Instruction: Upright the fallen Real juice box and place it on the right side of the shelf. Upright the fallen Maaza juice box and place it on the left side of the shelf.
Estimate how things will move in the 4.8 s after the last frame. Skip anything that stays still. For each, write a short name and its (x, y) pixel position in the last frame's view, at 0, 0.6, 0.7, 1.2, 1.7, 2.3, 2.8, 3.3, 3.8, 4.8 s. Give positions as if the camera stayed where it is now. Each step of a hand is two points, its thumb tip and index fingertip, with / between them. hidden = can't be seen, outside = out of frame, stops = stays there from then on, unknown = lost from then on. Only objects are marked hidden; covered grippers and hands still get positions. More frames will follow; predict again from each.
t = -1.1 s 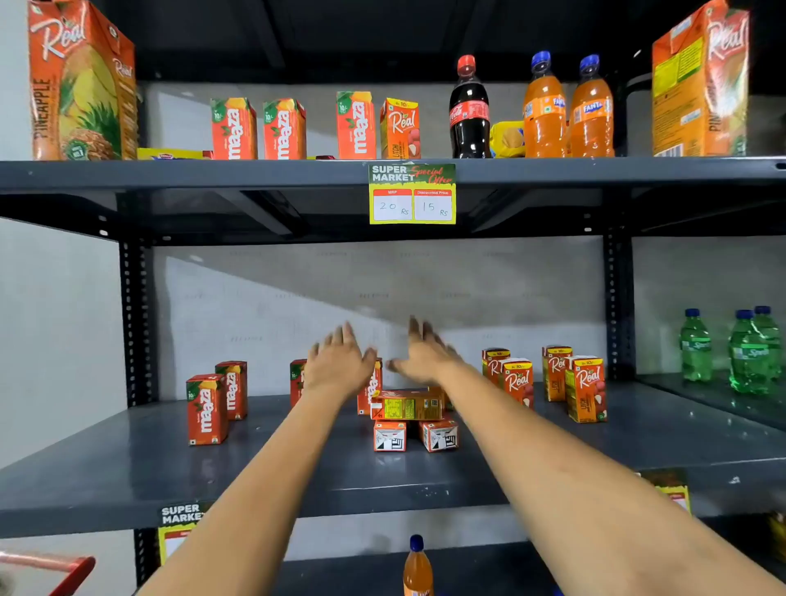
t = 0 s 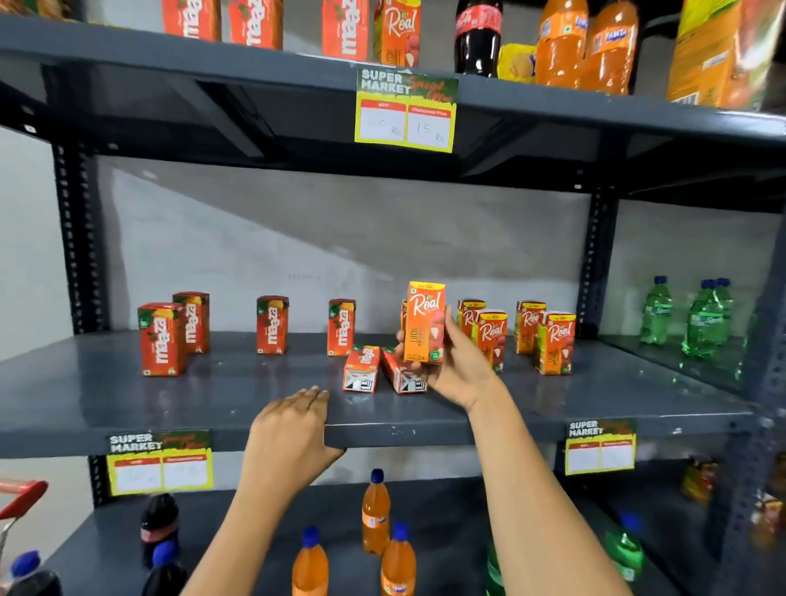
small orange Real juice box: (425, 322) (430, 315) (439, 316) (432, 344) stops
red Maaza juice box: (403, 371) (403, 371) (403, 371) (403, 371) (389, 370) (396, 309) (359, 310) (252, 340) stops
red Maaza juice box: (361, 369) (361, 369) (361, 369) (361, 369) (361, 369) (361, 369) (361, 369) (361, 369) (350, 370) (342, 334)
left hand: (330, 471)/(314, 421) (331, 470)/(315, 419) (330, 469)/(314, 420) (333, 469)/(316, 421) (331, 470)/(316, 421) (345, 443)/(328, 391) (333, 450)/(306, 378) (277, 444)/(266, 386) (324, 450)/(285, 380) (357, 445)/(325, 380)
right hand: (442, 306)/(402, 321) (440, 317)/(434, 302) (445, 317)/(443, 304) (441, 353)/(454, 362) (372, 383)/(385, 377) (422, 306)/(372, 312) (374, 303)/(357, 305) (264, 336)/(268, 330) (329, 352)/(358, 336) (358, 309)/(319, 325)

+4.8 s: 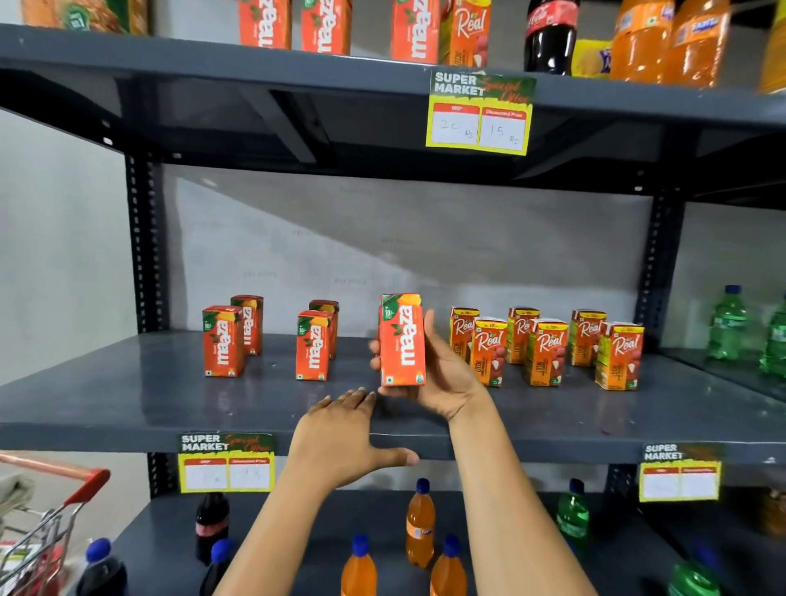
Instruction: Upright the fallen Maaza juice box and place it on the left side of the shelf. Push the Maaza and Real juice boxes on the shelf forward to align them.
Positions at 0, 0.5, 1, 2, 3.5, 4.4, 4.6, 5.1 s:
red Maaza juice box: (402, 340) (392, 325) (396, 348) stops
left hand: (417, 455)/(379, 386) (415, 456)/(376, 386) (418, 455)/(373, 388) (330, 372)/(290, 364) (325, 377)/(276, 365) (495, 369)/(455, 364) (496, 375)/(449, 366) (494, 377)/(456, 367)
right hand: (422, 316)/(375, 330) (406, 312)/(385, 317) (407, 342)/(405, 335) (375, 372)/(418, 364) (370, 378)/(415, 363) (521, 373)/(561, 370) (526, 374)/(557, 373) (529, 377)/(555, 373)

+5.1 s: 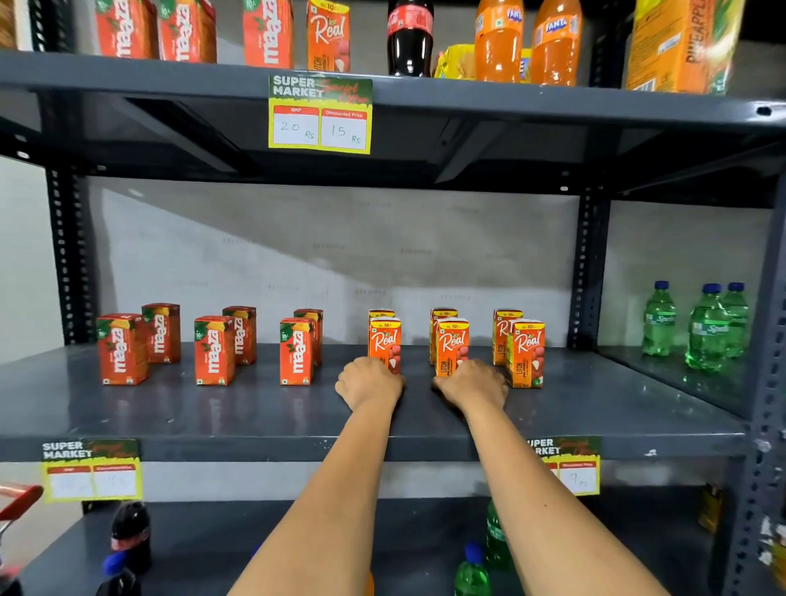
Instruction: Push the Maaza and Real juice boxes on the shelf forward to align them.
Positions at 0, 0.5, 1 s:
right hand: (435, 377)/(467, 372) (434, 378)/(470, 372) (441, 385)/(481, 380)

